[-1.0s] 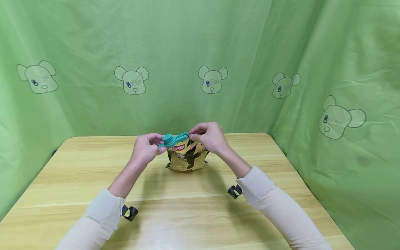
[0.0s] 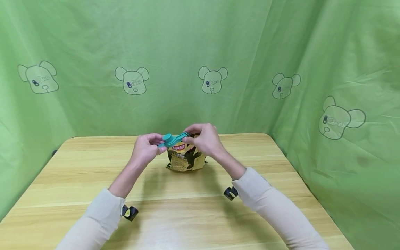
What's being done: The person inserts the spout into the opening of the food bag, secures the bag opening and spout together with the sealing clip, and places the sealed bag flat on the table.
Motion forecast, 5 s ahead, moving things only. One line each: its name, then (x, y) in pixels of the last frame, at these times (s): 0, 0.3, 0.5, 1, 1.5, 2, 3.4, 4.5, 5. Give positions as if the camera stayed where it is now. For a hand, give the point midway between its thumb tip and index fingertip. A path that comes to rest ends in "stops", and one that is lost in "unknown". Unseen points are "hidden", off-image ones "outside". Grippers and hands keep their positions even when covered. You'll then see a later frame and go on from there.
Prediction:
left hand: (176, 144) (177, 144) (180, 143) (187, 143) (186, 143) (187, 143) (186, 142) (184, 143) (181, 149)
right hand: (193, 136) (193, 137) (193, 136) (193, 137) (193, 137) (193, 137) (192, 136) (210, 135) (218, 143)

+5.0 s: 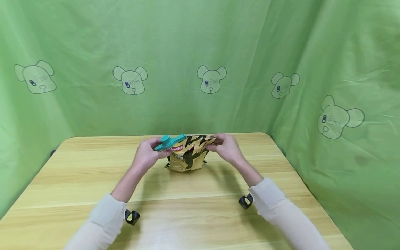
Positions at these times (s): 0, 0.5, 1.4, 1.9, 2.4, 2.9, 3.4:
yellow and black chip bag: (188, 152) (188, 151) (187, 148) (187, 148) (187, 151) (188, 157) (188, 163)
teal sealing clip with spout: (169, 142) (169, 139) (169, 134) (168, 133) (169, 130) (169, 132) (168, 141)
left hand: (180, 148) (179, 152) (179, 151) (179, 150) (178, 153) (179, 158) (179, 163)
right hand: (217, 143) (216, 148) (215, 148) (214, 148) (215, 151) (216, 156) (216, 160)

